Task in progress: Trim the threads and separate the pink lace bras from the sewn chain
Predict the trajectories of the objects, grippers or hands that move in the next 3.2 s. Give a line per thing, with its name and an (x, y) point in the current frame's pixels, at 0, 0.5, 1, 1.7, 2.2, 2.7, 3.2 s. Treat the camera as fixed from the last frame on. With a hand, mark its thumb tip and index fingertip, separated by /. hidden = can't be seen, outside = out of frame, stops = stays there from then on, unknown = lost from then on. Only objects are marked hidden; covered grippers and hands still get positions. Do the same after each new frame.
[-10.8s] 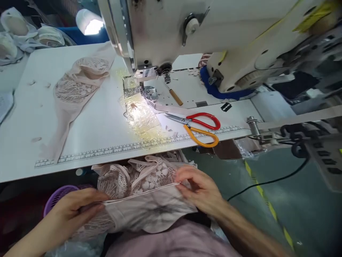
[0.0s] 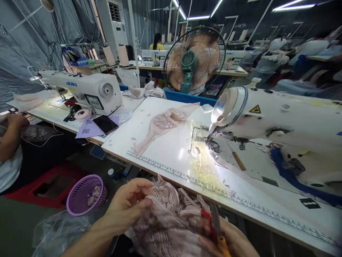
red and orange handled scissors: hidden (205, 210) (212, 212) (212, 212) (213, 217) (214, 218) (210, 214)
pink lace bra: (163, 227) (173, 231) (177, 228) (179, 230) (179, 232) (181, 234) (181, 235)
left hand: (151, 198)/(151, 188) (177, 207)/(181, 192) (172, 200)/(167, 198) (173, 199)/(170, 201) (177, 206)/(173, 208) (174, 201)/(174, 209) (186, 206)/(173, 210)

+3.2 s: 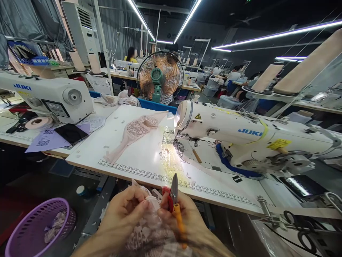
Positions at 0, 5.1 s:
red and orange handled scissors: (174, 204) (225, 241)
pink lace bra: (151, 230) (160, 219)
left hand: (153, 200)/(143, 208) (118, 234)/(126, 205)
right hand: (157, 210)/(161, 210) (212, 232)/(222, 241)

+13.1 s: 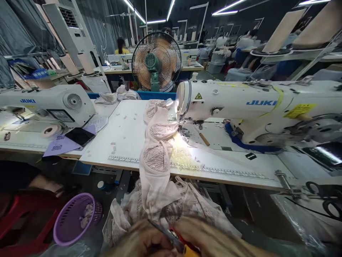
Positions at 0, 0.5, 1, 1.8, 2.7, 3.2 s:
red and orange handled scissors: hidden (243, 209) (164, 231) (173, 215) (187, 209) (195, 206)
pink lace bra: (160, 250) (177, 232) (159, 252) (150, 237) (154, 231) (168, 221)
left hand: outside (136, 220)/(145, 221) (147, 220)/(149, 232) (109, 216)/(117, 218) (135, 210)/(138, 200) (150, 202)/(149, 184)

